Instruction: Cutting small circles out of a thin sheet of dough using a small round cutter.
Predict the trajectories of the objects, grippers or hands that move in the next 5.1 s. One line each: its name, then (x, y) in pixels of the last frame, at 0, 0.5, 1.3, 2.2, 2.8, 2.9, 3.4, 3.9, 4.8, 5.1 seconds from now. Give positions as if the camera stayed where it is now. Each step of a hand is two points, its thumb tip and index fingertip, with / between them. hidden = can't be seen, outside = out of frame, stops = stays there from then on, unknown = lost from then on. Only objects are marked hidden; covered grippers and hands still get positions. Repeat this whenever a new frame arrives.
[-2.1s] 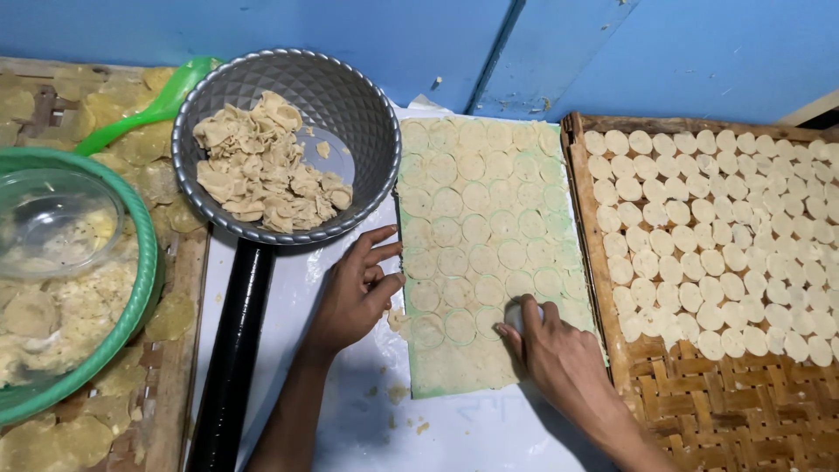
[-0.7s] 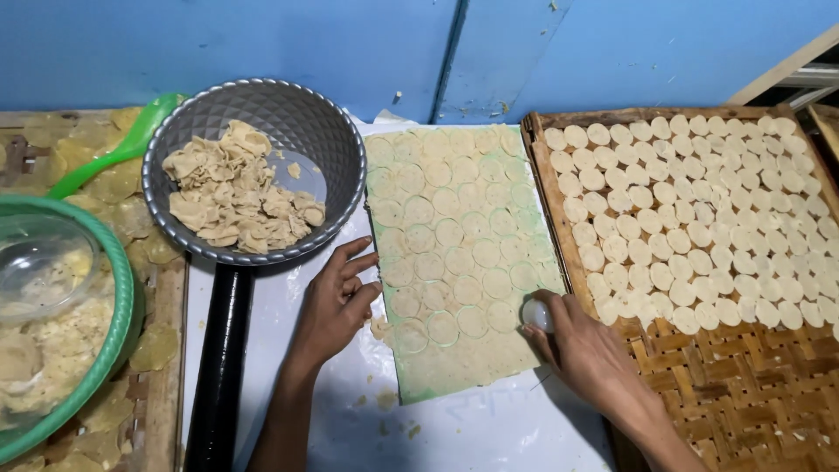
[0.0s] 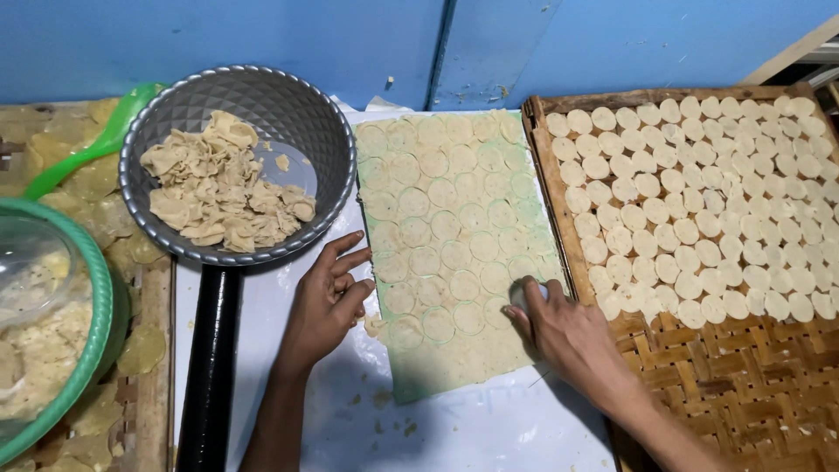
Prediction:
small translucent round dough cutter: (523, 296) (525, 299) (534, 300) (522, 383) (408, 355) (397, 351) (387, 349) (410, 341) (433, 340) (431, 337)
left hand: (367, 291)/(362, 240) (373, 293)/(364, 250) (356, 273)/(341, 248) (354, 275)/(347, 244) (356, 282)/(348, 243) stops
right hand: (512, 303)/(534, 289) (518, 304)/(534, 290) (519, 308)/(547, 306) (510, 391)/(528, 369) (399, 375)/(415, 327) (386, 371)/(402, 323) (380, 363)/(400, 325) (400, 357)/(419, 317) (421, 359)/(440, 319) (417, 356)/(433, 318)

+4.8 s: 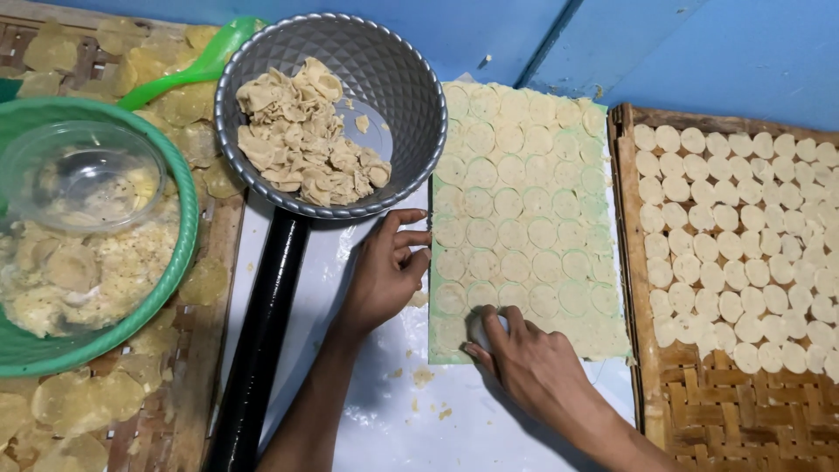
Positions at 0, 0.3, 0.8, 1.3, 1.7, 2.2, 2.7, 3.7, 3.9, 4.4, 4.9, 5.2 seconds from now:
small translucent round dough cutter: (484, 326) (484, 324) (528, 338) (516, 330) (516, 328) (559, 336) (545, 333) (590, 340) (582, 335) (571, 320) (568, 326) (624, 337)
left hand: (424, 261)/(423, 219) (424, 260)/(422, 220) (424, 257)/(423, 218) (422, 258)/(423, 218) (425, 258)/(421, 219) (426, 257)/(422, 216) (425, 257)/(425, 218) (423, 249)/(414, 212) (422, 249)/(415, 213) (423, 244)/(417, 210) (423, 248)/(416, 213) (418, 239)/(403, 208)
right hand: (469, 343)/(494, 308) (468, 340)/(489, 305) (520, 352)/(536, 311) (505, 349)/(526, 320) (500, 341)/(522, 310) (552, 347)/(566, 312) (533, 346)/(547, 318) (584, 355)/(601, 319) (575, 348)/(589, 311) (557, 326)/(581, 320) (556, 334)/(569, 312) (616, 346)/(638, 319)

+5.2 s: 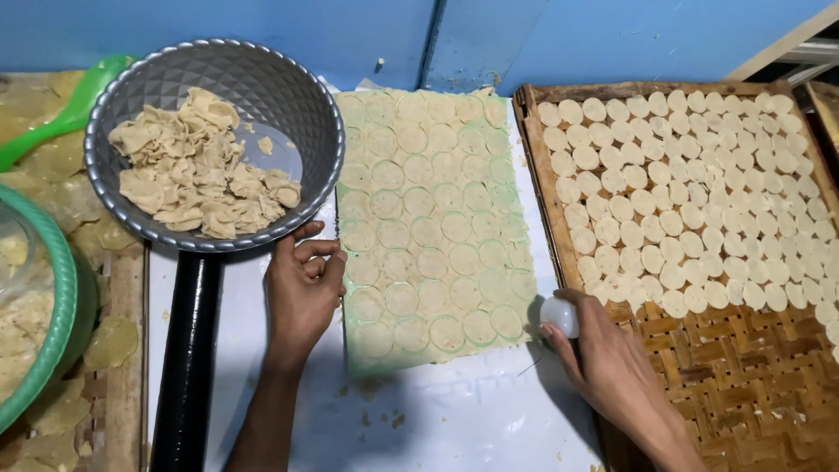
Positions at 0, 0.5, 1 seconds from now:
small translucent round dough cutter: (558, 316) (534, 307) (532, 316)
left hand: (339, 259)/(320, 231) (341, 259)/(327, 230) (334, 252)/(339, 238)
right hand: (551, 327)/(570, 296) (522, 316)/(546, 309) (532, 322)/(544, 302)

